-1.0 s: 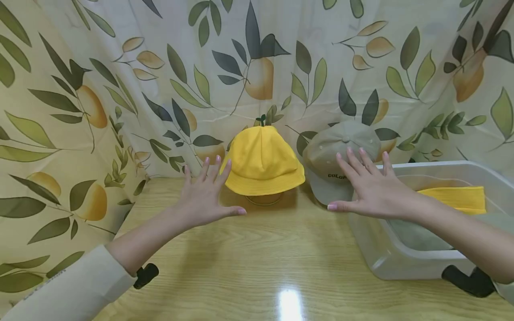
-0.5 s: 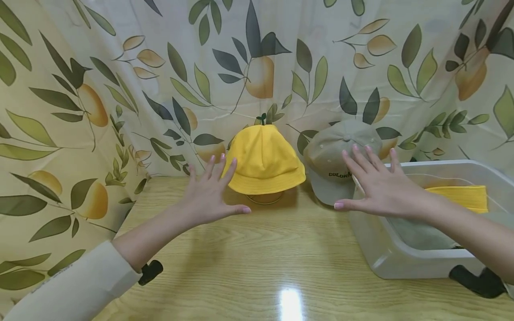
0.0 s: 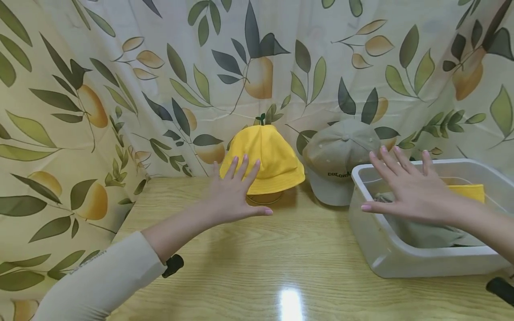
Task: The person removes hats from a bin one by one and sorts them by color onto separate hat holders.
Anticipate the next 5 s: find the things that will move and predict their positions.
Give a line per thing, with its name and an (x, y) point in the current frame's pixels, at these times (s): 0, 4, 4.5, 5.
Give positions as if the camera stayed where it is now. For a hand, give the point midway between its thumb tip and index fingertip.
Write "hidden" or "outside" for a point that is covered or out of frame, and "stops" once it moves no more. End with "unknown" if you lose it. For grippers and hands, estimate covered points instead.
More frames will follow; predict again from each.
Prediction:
white plastic bin: (438, 223) (428, 225) (419, 226) (416, 227)
left hand: (275, 185) (391, 220) (380, 222) (375, 223)

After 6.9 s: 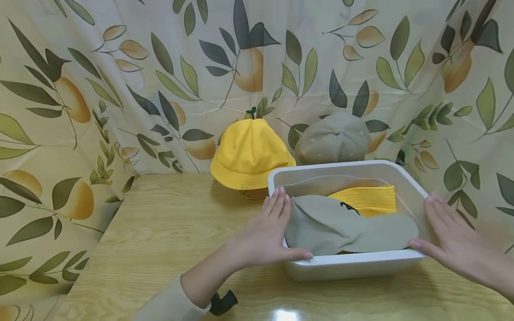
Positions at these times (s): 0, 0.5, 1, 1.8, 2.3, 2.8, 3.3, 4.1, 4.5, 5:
white plastic bin: (352, 220) (333, 221) (317, 222) (306, 221) (310, 223) stops
gray baseball cap with black R: (339, 226) (339, 226) (339, 226) (339, 226) (339, 226) (339, 226) (283, 221) (293, 189) (295, 181) (299, 174)
left hand: (310, 224) (289, 226) (270, 226) (253, 223) unknown
right hand: (427, 218) (407, 219) (388, 222) (369, 212) (316, 189) (291, 201) (293, 207) (325, 169) (328, 157) (330, 143)

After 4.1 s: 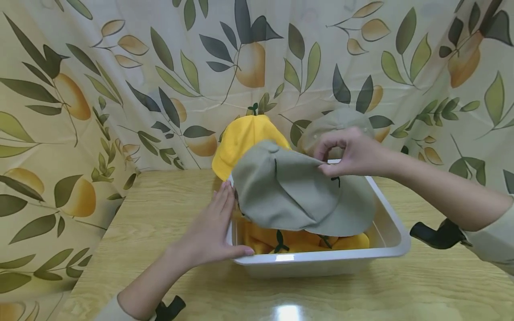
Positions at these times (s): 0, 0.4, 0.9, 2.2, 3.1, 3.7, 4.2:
gray baseball cap with black R: (299, 192) (300, 179) (304, 168) (319, 163) (340, 93) (349, 91) (342, 127)
left hand: (253, 217) (284, 217) (318, 209) (281, 168) (327, 124) (336, 120) (344, 158)
right hand: (329, 167) (332, 155) (334, 141) (393, 165) (400, 127) (391, 127) (385, 161)

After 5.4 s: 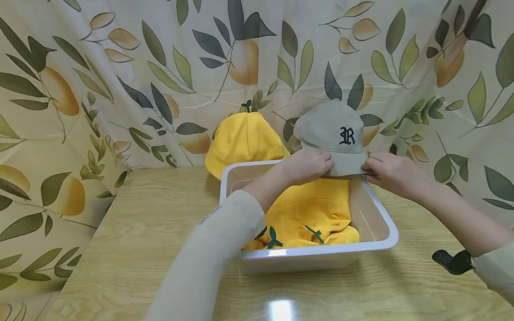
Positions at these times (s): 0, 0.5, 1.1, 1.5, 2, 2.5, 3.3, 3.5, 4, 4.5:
yellow bucket hat with green sprout: (304, 212) (304, 212) (304, 212) (304, 212) (304, 212) (304, 212) (292, 220) (293, 217) (296, 205) (281, 184)
left hand: (334, 166) (323, 161) (282, 171) (251, 203) (247, 225) (248, 226) (245, 225) (245, 224) (245, 224) (250, 188)
right hand: (371, 174) (370, 172) (357, 168) (329, 172) (288, 191) (263, 217) (265, 225) (269, 219) (285, 193) (295, 150)

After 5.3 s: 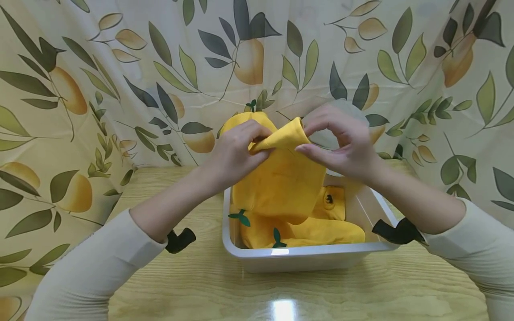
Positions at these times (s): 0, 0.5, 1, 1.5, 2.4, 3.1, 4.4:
yellow bucket hat with green sprout: (281, 177) (285, 168) (294, 176) (290, 171) (269, 151) (253, 85) (244, 107)
left hand: (280, 146) (277, 136) (266, 146) (281, 134) (223, 120) (190, 91) (219, 135)
right hand: (311, 139) (317, 134) (326, 130) (318, 128) (339, 139) (339, 76) (289, 119)

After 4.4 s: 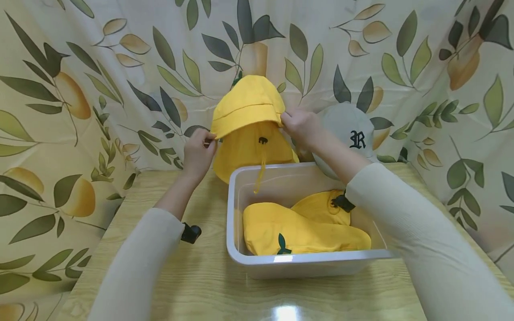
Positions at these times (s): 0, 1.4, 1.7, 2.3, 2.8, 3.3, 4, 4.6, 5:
yellow bucket hat with green sprout: (249, 111) (250, 137) stops
yellow cap with green sprout: (297, 230) (297, 230) (297, 230) (297, 230) (297, 230) (299, 232) (310, 225) (320, 199) (324, 180)
left hand: (223, 138) (234, 170) (239, 173) (257, 214) (256, 225) stops
right hand: (294, 123) (298, 159) (297, 161) (284, 183) (263, 217) (263, 235) (283, 210) (313, 165) (341, 134)

